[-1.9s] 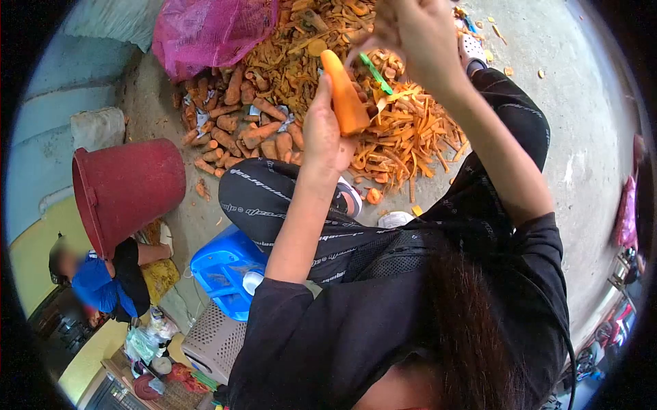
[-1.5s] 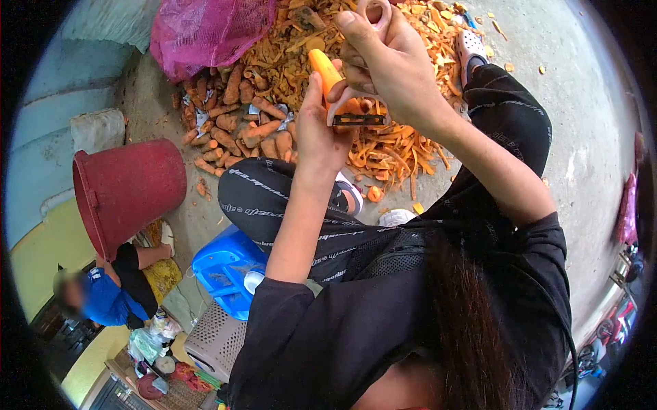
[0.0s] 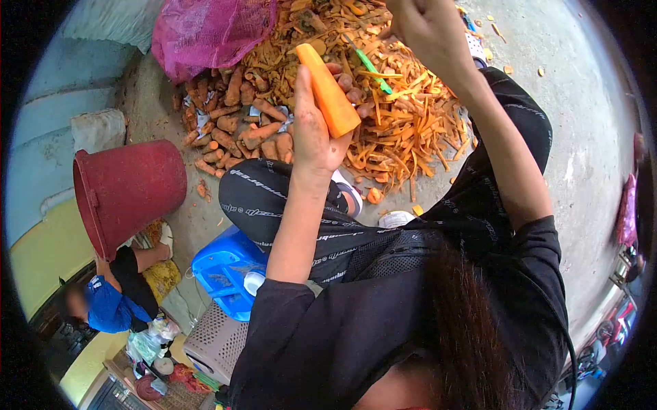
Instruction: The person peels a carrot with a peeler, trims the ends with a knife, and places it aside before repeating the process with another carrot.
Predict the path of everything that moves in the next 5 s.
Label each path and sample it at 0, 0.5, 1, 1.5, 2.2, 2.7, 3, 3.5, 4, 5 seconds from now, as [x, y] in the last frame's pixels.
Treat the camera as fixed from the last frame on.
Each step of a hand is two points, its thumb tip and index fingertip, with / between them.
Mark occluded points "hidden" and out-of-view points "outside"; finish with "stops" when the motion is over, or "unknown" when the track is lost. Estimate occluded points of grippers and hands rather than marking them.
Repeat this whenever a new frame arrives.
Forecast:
long peeled carrot: [328, 92] [336, 78] [360, 99] [324, 92] [368, 5] hidden hidden hidden hidden hidden
short thick carrot: hidden hidden hidden hidden hidden hidden hidden hidden [210, 95] [329, 85]
pink Y-shaped peeler: hidden [360, 91] [353, 67] [348, 50] [440, 25] outside [349, 49] [340, 28] stops
green-handled knife: [369, 66] [369, 66] [369, 66] [369, 66] [369, 66] [369, 66] [369, 66] [369, 66] [322, 33] outside
left hand: [301, 73]/[336, 70] [319, 84]/[344, 71] [337, 83]/[369, 70] [307, 71]/[328, 70] [212, 103]/[219, 98] [191, 93]/[197, 91] [221, 83]/[213, 89] [229, 79]/[217, 80] [210, 98]/[215, 96] [342, 87]/[327, 75]
right hand: outside [336, 15]/[345, 31] outside [323, 58]/[346, 49] outside/[390, 3] outside [342, 54]/[348, 48] [350, 17]/[365, 13] [364, 56]/[381, 54] [335, 98]/[380, 72]

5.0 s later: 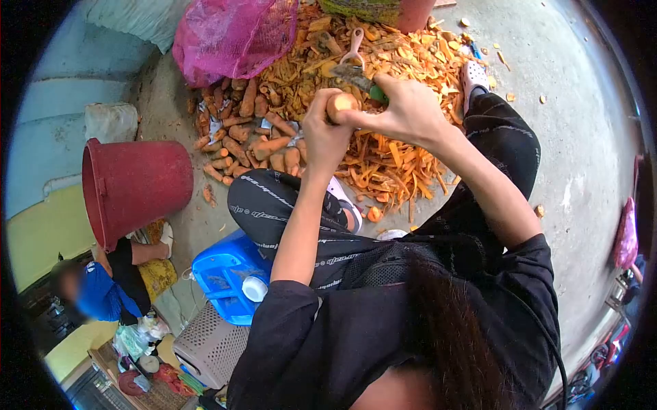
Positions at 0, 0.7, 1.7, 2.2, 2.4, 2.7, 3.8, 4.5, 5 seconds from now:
short thick carrot: [341, 107] [347, 111] [346, 107] [322, 105] [326, 104] [335, 100] [353, 113] [342, 110] [335, 105]
green-handled knife: [372, 89] [366, 102] [357, 113] [406, 100] [427, 85] [427, 94] [374, 95] [406, 103] [403, 57]
left hand: [352, 110]/[339, 98] [356, 117]/[348, 105] [356, 117]/[350, 105] [348, 101]/[322, 86] [348, 103]/[337, 85] [338, 98]/[327, 76] [364, 123]/[358, 102] [361, 114]/[348, 104] [348, 105]/[334, 104]
right hand: [346, 120]/[387, 99] [342, 129]/[388, 116] [338, 123]/[373, 127] [407, 43]/[379, 57] [428, 40]/[392, 48] [415, 49]/[389, 61] [349, 123]/[394, 108] [406, 35]/[371, 65] [395, 60]/[407, 46]

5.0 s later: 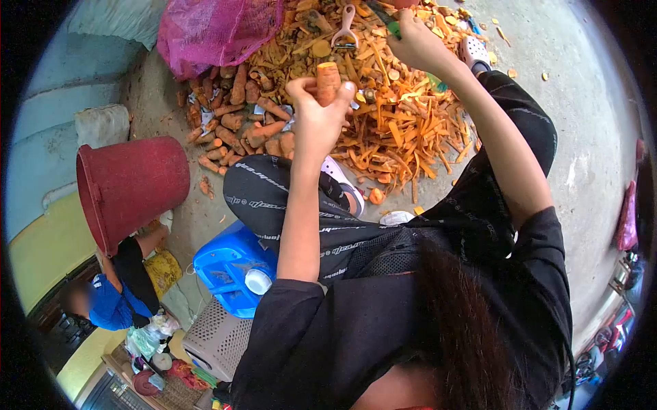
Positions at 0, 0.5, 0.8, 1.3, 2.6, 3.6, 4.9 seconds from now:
short thick carrot: [328, 85] [317, 82] [318, 86] [343, 97] [387, 121] [349, 101] [347, 102]
pink Y-shaped peeler: [346, 29] [336, 22] [346, 15] [343, 36] [384, 26] [355, 78] [357, 79]
green-handled knife: [398, 33] [435, 65] stops
left hand: [342, 84]/[327, 84] [294, 71]/[319, 71] [297, 73]/[319, 73] [323, 77]/[339, 76] [361, 93]/[394, 102] [323, 85]/[355, 77] [318, 86]/[355, 80]
right hand: [391, 34]/[403, 19] [331, 26]/[356, 16] [345, 28]/[360, 21] outside outside [358, 10]/[357, 34] [359, 14]/[361, 32]

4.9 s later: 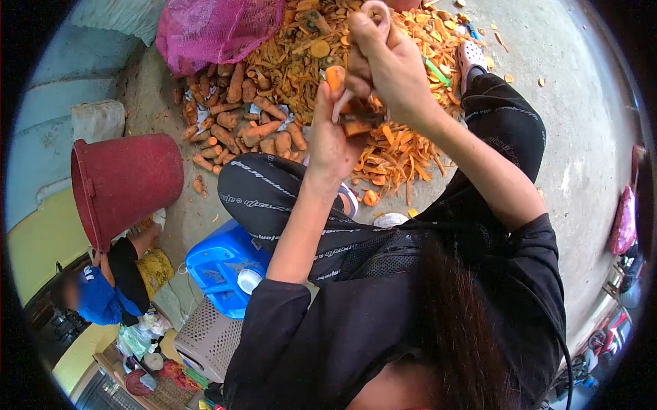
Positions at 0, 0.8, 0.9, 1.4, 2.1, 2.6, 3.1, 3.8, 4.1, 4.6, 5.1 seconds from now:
short thick carrot: [346, 100] [339, 98] [341, 98] [336, 93] [345, 102] [331, 99] [335, 95] [348, 104] [364, 119] [341, 105] [335, 95]
pink Y-shaped peeler: [361, 74] [372, 71] [370, 78] [359, 84] [373, 38] [387, 55] [360, 83] [375, 60] [371, 65] [374, 47] [362, 84]
left hand: [317, 84]/[355, 79] [318, 82]/[343, 82] [312, 82]/[347, 81] [314, 86]/[342, 76] [319, 85]/[344, 78] [303, 83]/[332, 80] [304, 86]/[344, 82] [322, 88]/[348, 83] [336, 92]/[368, 90] [316, 85]/[344, 87] [303, 86]/[348, 81]
right hand: [362, 13]/[364, 31] [384, 3]/[381, 21] [369, 20]/[364, 40] [356, 22]/[353, 42] [341, 18]/[355, 5] outside/[393, 4] [359, 18]/[358, 35] outside/[378, 3] outside/[367, 8] outside [360, 13]/[357, 32]

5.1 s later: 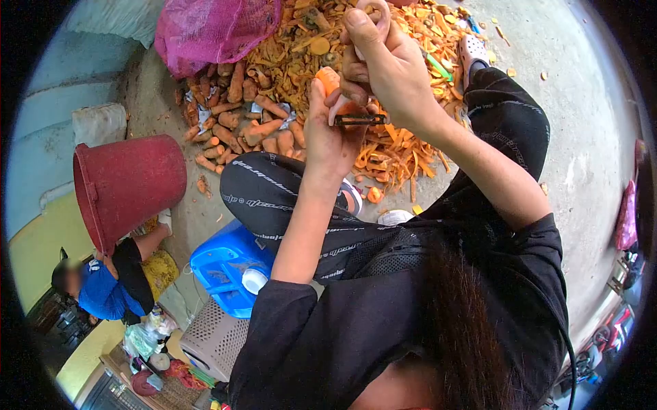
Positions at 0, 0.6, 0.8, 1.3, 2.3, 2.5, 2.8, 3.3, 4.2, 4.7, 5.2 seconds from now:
short thick carrot: [335, 92] [364, 116] [365, 109] [368, 115] [334, 93] [334, 94] [359, 119] [343, 103] [345, 102] [332, 89] [351, 109]
pink Y-shaped peeler: [361, 80] [365, 41] [382, 11] [366, 40] [365, 83] [364, 82] [369, 62] [393, 19] [390, 21] [363, 83] [366, 68]
left hand: [302, 83]/[348, 78] [331, 90]/[376, 88] [342, 84]/[376, 90] [338, 87]/[375, 94] [301, 84]/[356, 79] [303, 85]/[356, 80] [334, 84]/[362, 75] [316, 83]/[343, 84] [319, 80]/[348, 81] [307, 81]/[352, 82] [326, 85]/[352, 72]
right hand: [357, 8]/[354, 27] outside outside outside [363, 23]/[355, 41] [359, 21]/[353, 41] outside/[363, 13] outside outside [355, 24]/[353, 39] [355, 9]/[356, 31]

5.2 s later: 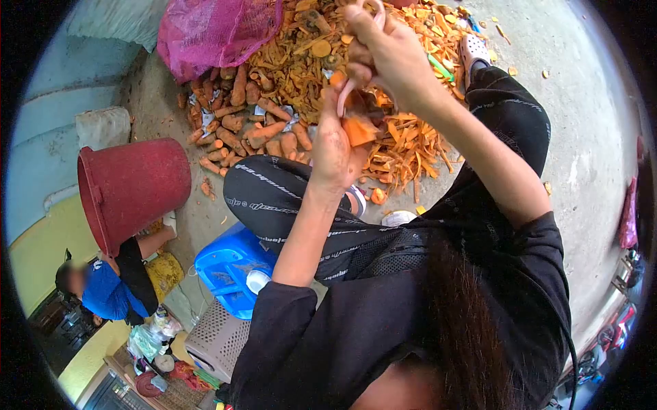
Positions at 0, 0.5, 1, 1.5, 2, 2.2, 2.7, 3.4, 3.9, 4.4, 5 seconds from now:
short thick carrot: [351, 111] [346, 103] [333, 91] [378, 121] [348, 104] [343, 109] [350, 111] [345, 102] hidden hidden hidden
pink Y-shaped peeler: [365, 70] [387, 15] [360, 84] [372, 25] [386, 24] [378, 23] [367, 21] [351, 20] stops
left hand: [326, 87]/[352, 74] [323, 83]/[353, 82] [310, 86]/[349, 84] [347, 91]/[386, 96] [321, 81]/[355, 82] [350, 89]/[349, 87] [355, 91]/[355, 94] [311, 80]/[336, 82] [195, 98]/[203, 89] [206, 105]/[209, 107] [232, 114]/[223, 104]
right hand: [352, 12]/[354, 34] outside [348, 26]/[348, 46] outside outside [365, 3]/outside [367, 2]/[370, 12] [344, 119]/[356, 96] unknown

